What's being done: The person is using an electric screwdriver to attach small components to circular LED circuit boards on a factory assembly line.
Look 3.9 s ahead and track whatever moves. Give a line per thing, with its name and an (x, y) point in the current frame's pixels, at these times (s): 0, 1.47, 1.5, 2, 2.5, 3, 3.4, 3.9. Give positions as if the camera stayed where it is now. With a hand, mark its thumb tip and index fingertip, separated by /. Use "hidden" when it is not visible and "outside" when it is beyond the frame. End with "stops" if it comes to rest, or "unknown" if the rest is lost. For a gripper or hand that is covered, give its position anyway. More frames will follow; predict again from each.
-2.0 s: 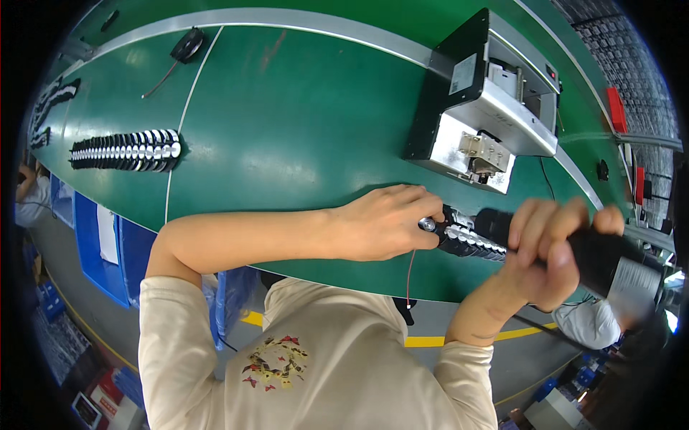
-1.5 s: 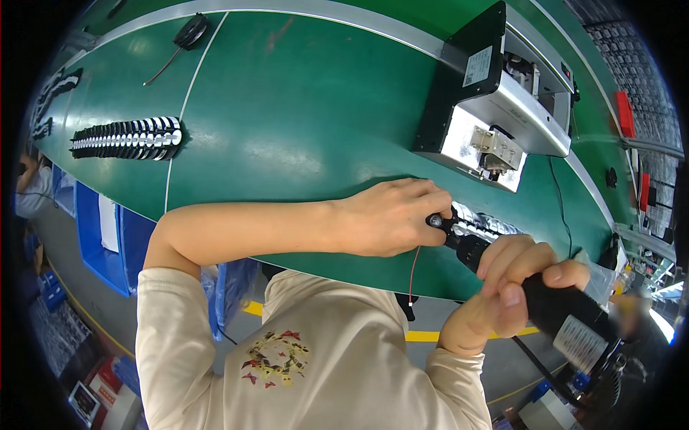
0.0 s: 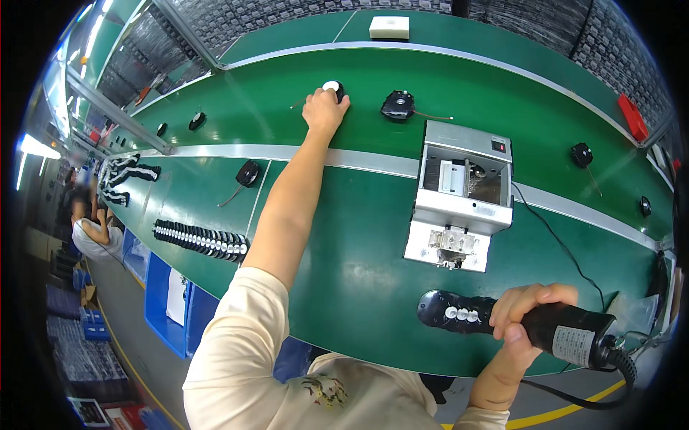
black electric screwdriver: (554, 328) (548, 327) (548, 327) (542, 302) (522, 232) (492, 305) (483, 306) (520, 277)
round black LED housing with wire: (333, 91) (427, 311) (427, 312) (424, 307) (407, 300) stops
left hand: (346, 101)/(332, 100) (421, 324)/(438, 320) (421, 324)/(438, 320) (425, 326)/(435, 321) (415, 325)/(423, 319) (417, 326)/(429, 320) stops
right hand: (507, 325)/(543, 292) (508, 331)/(545, 277) (509, 331)/(545, 278) (529, 301)/(566, 227) (507, 220)/(517, 163) (475, 304)/(508, 261) (452, 301)/(484, 273) (518, 274)/(550, 212)

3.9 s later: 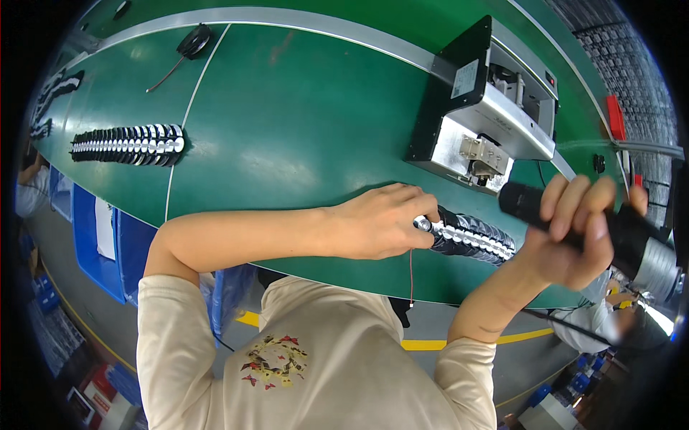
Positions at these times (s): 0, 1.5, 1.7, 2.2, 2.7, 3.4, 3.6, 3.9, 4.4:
black electric screwdriver: (592, 228) (522, 298) (552, 296) (594, 277) (587, 267) (585, 272) (585, 273) stops
round black LED housing with wire: (422, 221) (421, 226) (423, 232) (422, 215) outside stops
round black LED housing with wire: hidden hidden hidden outside outside (372, 125) (379, 117) (392, 178) (445, 233)
left hand: (407, 248)/(422, 242) (400, 247)/(418, 244) (402, 242)/(420, 241) (350, 183)/(385, 165) outside (343, 133)/(345, 109) (345, 149)/(343, 122) (349, 192)/(362, 179) (407, 249)/(432, 244)
right hand: (594, 224)/(631, 180) (475, 280)/(519, 267) (539, 299)/(588, 254) (582, 273)/(616, 225) (565, 256)/(593, 225) (570, 261)/(596, 228) (570, 267)/(597, 225) (569, 271)/(599, 227) (566, 280)/(599, 227)

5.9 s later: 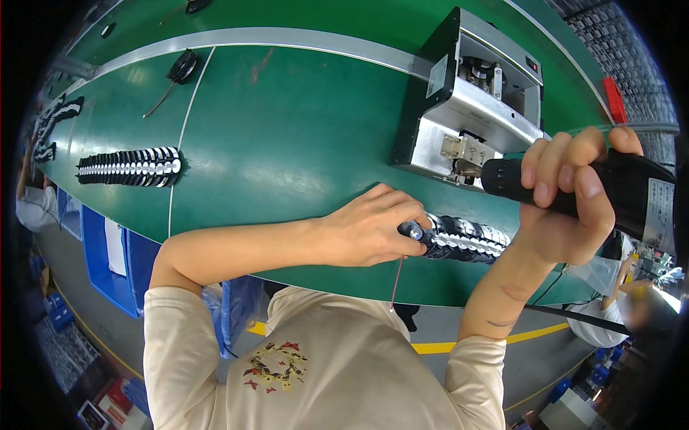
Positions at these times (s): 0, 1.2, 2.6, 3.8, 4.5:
black electric screwdriver: (587, 191) (584, 167) (594, 224) (509, 316) (585, 299)
round black LED housing with wire: (412, 229) (414, 230) (413, 229) (418, 231) (347, 34)
left hand: (407, 255)/(415, 250) (401, 256)/(420, 253) (403, 254)/(417, 251) (397, 260)/(418, 257) (307, 44)/(332, 6)
right hand: (582, 185)/(611, 120) (572, 154)/(587, 99) (595, 220)/(631, 166) (460, 296)/(502, 282) (559, 295)/(597, 262)

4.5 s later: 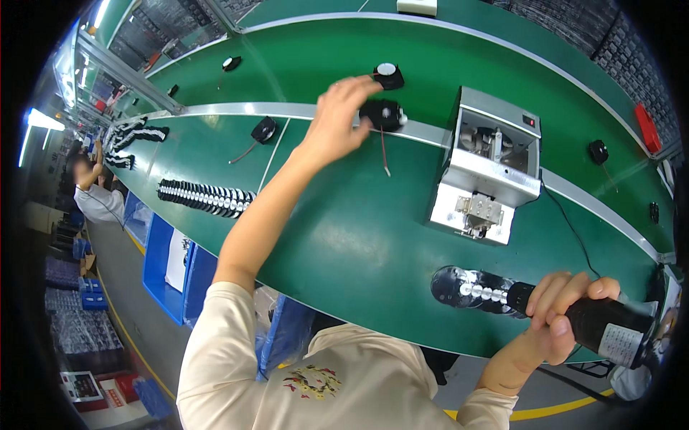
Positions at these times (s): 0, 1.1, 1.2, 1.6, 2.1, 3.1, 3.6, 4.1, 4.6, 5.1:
black electric screwdriver: (584, 320) (578, 306) (575, 310) (576, 302) (570, 303) (551, 190) (527, 279) (504, 298) (562, 216) (524, 294)
round black LED housing with wire: (382, 115) (429, 95) stops
round black LED housing with wire: (388, 75) (364, 193) (371, 209) (374, 229) (438, 281) (441, 282) (446, 285) (448, 285) (451, 283) (459, 284)
left hand: (355, 123)/(369, 91) (359, 173)/(361, 167) (365, 194)/(368, 185) (364, 254)/(378, 246) (427, 305)/(446, 298) (434, 298)/(439, 294) (433, 302)/(437, 296) (433, 303)/(436, 297) (433, 301)/(440, 294) (435, 302)/(442, 295)
right hand: (553, 319)/(594, 282) (547, 307)/(578, 265) (548, 306)/(578, 262) (543, 302)/(577, 259) (538, 307)/(573, 258) (526, 186)/(538, 135) (503, 281)/(544, 239) (460, 285)/(495, 266) (543, 201)/(564, 148) (506, 292)/(552, 245)

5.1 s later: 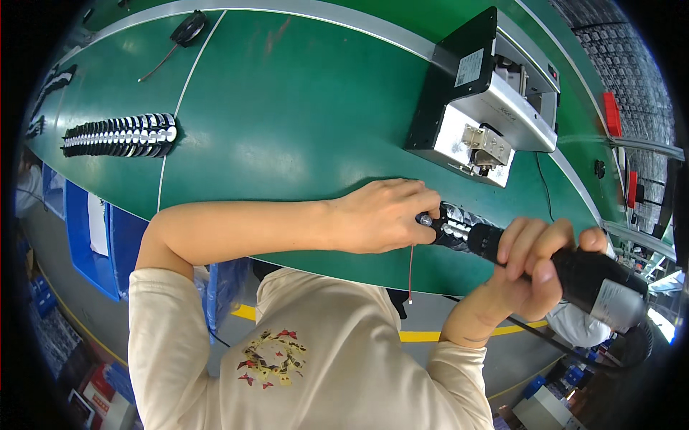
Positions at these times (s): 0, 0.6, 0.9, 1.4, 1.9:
black electric screwdriver: (562, 269) (524, 293) (543, 277) (590, 282) (583, 275)
round black LED housing with wire: (425, 218) (424, 219) (415, 210) (362, 66) outside
left hand: (411, 243)/(420, 236) (402, 243)/(416, 240) (398, 238)/(416, 233) (356, 82)/(395, 50) outside
right hand: (545, 263)/(592, 225) (483, 277)/(529, 266) (505, 281)/(563, 240) (567, 288)/(615, 255) (554, 267)/(588, 239)

